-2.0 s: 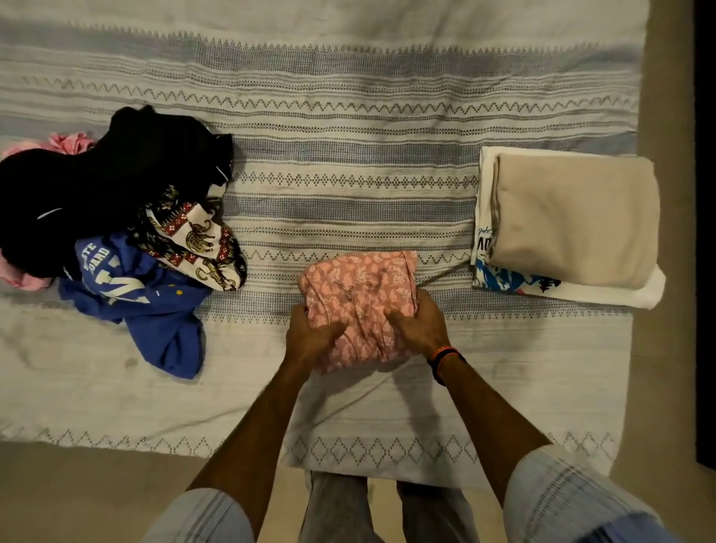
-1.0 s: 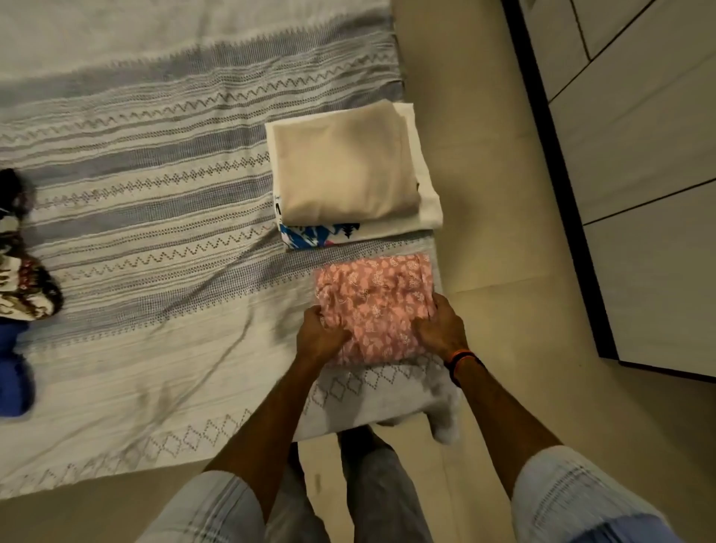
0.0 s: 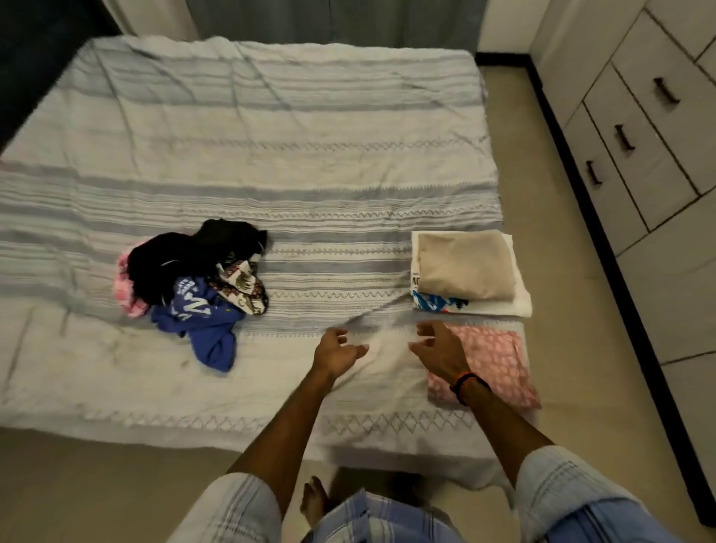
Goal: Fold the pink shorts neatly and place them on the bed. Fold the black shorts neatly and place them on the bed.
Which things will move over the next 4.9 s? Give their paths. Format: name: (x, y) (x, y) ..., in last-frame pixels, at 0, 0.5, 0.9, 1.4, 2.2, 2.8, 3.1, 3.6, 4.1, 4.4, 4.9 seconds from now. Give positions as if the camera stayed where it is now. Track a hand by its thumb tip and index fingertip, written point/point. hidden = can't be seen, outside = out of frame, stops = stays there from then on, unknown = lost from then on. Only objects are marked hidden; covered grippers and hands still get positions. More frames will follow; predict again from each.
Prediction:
black shorts: (190, 253) (190, 253) (190, 253) (190, 253) (188, 238) (160, 242) (156, 253) (137, 264) (193, 279) (237, 267) (236, 227)
left hand: (368, 347)/(347, 332) (222, 337)/(208, 330) (166, 309)/(157, 304) (161, 271)/(158, 271) (172, 242)/(165, 241) (89, 202)/(92, 202) (35, 179)/(33, 174) outside outside (25, 205)/(28, 199) (42, 173)/(54, 144)
right hand: (411, 346)/(419, 329) (263, 325)/(273, 309) (211, 288)/(213, 280) (191, 259)/(194, 251) (166, 224)/(171, 227) (101, 193)/(97, 189) (119, 196)/(108, 186) (178, 184)/(159, 168) (248, 145)/(235, 130) (310, 127)/(286, 126) (328, 120)/(311, 112)

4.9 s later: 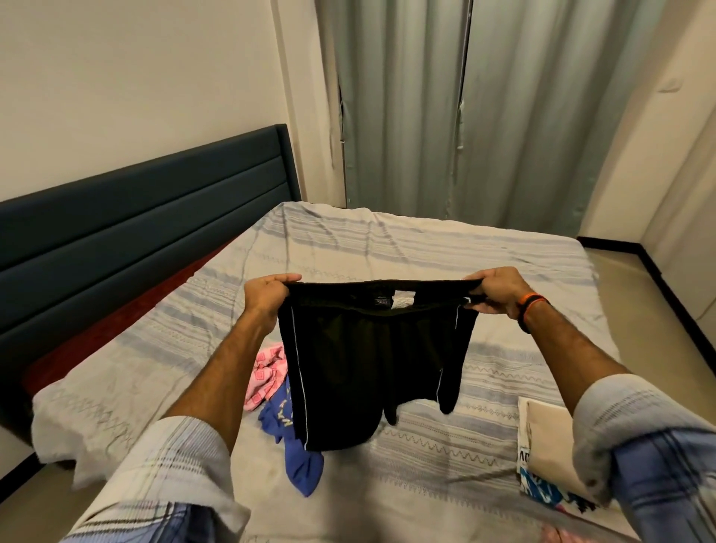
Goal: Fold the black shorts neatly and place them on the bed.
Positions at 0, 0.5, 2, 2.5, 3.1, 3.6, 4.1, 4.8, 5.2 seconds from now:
black shorts: (373, 356) (373, 355) (370, 371) (374, 381) (386, 364) (392, 367) (414, 367) (430, 376) (449, 319)
left hand: (283, 297)/(295, 281) (289, 299)/(293, 280) (368, 290)/(367, 301) (379, 315)/(394, 292) (371, 313)/(367, 302) (387, 298)/(376, 290) (392, 324)/(390, 320) (411, 311)/(413, 302) (416, 318)/(421, 311)
right hand: (474, 293)/(463, 287) (463, 303)/(455, 284) (376, 285)/(381, 296) (379, 294)/(380, 287) (425, 275)/(419, 266) (445, 283)/(452, 281) (464, 306)/(463, 310) (484, 292)/(482, 295) (498, 312)/(496, 306)

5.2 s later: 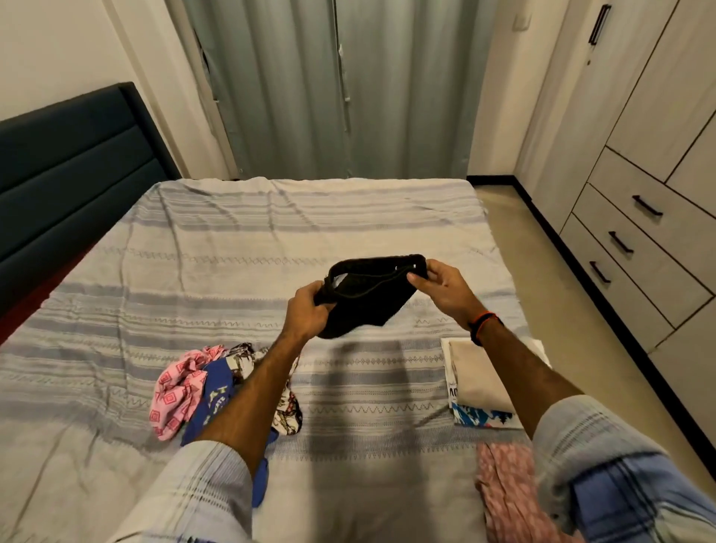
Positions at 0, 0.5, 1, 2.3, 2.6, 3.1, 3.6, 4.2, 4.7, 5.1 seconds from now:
black shorts: (367, 294) (366, 421) (366, 457) (369, 452) (370, 455) (371, 466) (374, 462) (396, 401) (398, 363) (397, 358)
left hand: (332, 304)/(335, 295) (339, 474)/(344, 465) outside/(343, 540) (344, 421)/(328, 409) (340, 445)/(321, 436) (345, 450)/(312, 454) (348, 441)/(335, 431) (373, 377)/(362, 368) (379, 343)/(365, 339) (379, 360)/(362, 355)
right hand: (412, 280)/(409, 273) (420, 458)/(419, 455) (424, 540)/(424, 534) (400, 407)/(415, 400) (399, 434)/(410, 428) (395, 448)/(416, 443) (387, 434)/(400, 426) (411, 373)/(422, 368) (421, 344)/(433, 340) (419, 354)/(429, 346)

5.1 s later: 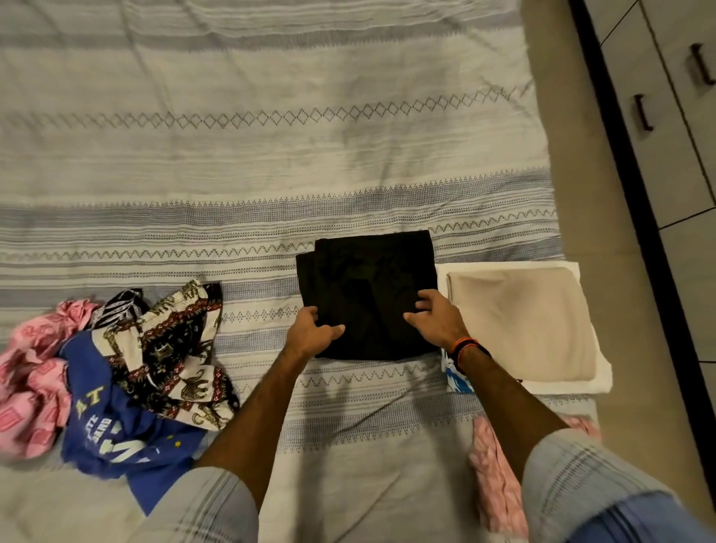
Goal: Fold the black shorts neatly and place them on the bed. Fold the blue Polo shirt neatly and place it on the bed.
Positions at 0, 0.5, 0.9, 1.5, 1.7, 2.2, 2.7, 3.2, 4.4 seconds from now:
blue polo shirt: (117, 431) (117, 431) (117, 431) (117, 431) (117, 431) (117, 431) (122, 416) outside outside
bunch of patterned clothes: (134, 353) (134, 353) (134, 353) (134, 353) (134, 353) (134, 353) (84, 358) outside hidden
left hand: (342, 327)/(314, 309) (324, 414)/(296, 380) (248, 532)/(224, 499) outside/(63, 542) (75, 531)/(72, 515) (108, 433)/(63, 435) (93, 428)/(40, 396) outside outside
right hand: (405, 316)/(420, 293) (393, 405)/(409, 368) (338, 510)/(348, 463) (149, 531)/(157, 503) (128, 507)/(138, 482) (127, 417)/(174, 352) (106, 415)/(154, 359) outside outside

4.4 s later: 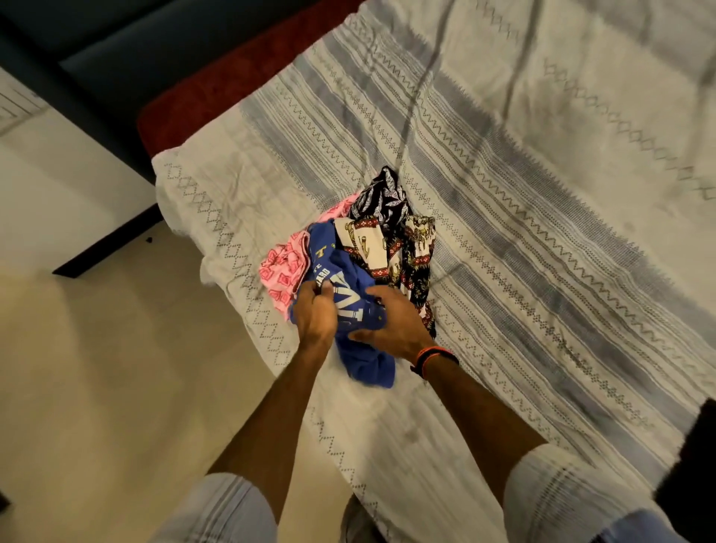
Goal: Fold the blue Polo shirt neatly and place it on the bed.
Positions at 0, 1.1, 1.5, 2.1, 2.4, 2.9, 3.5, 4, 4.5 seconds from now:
blue polo shirt: (345, 300) (515, 383) (687, 474) (609, 395) (498, 469) (498, 469) (498, 469) (472, 333) (495, 353)
left hand: (325, 285)/(328, 289) (477, 358)/(406, 340) outside unknown

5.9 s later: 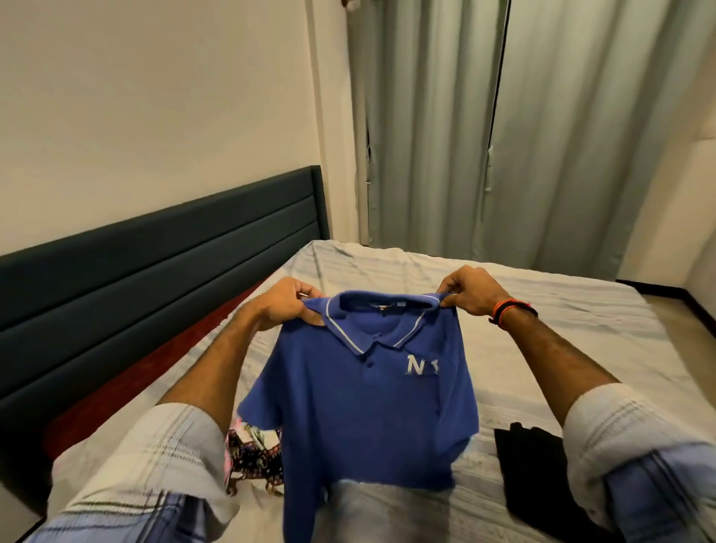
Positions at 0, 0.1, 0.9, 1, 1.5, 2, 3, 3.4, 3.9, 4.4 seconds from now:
blue polo shirt: (371, 397) (363, 397) (353, 383) (359, 385) (366, 384) (365, 380) (373, 373) (370, 387) (365, 381) (368, 375)
left hand: (318, 325)/(321, 316) (314, 319)/(320, 313) (307, 278)/(303, 285) (310, 283)/(299, 293) (308, 289)/(298, 298) (303, 282)/(306, 291) (313, 287)/(302, 300) (317, 286)/(303, 297) (315, 284)/(303, 291) (318, 286)/(306, 291)
right hand: (443, 306)/(440, 301) (445, 301)/(440, 298) (420, 303)/(421, 311) (429, 287)/(428, 297) (448, 278)/(448, 287) (446, 272)/(444, 285) (452, 285)/(465, 299) (448, 287)/(463, 297) (443, 295)/(454, 293) (444, 298)/(449, 295)

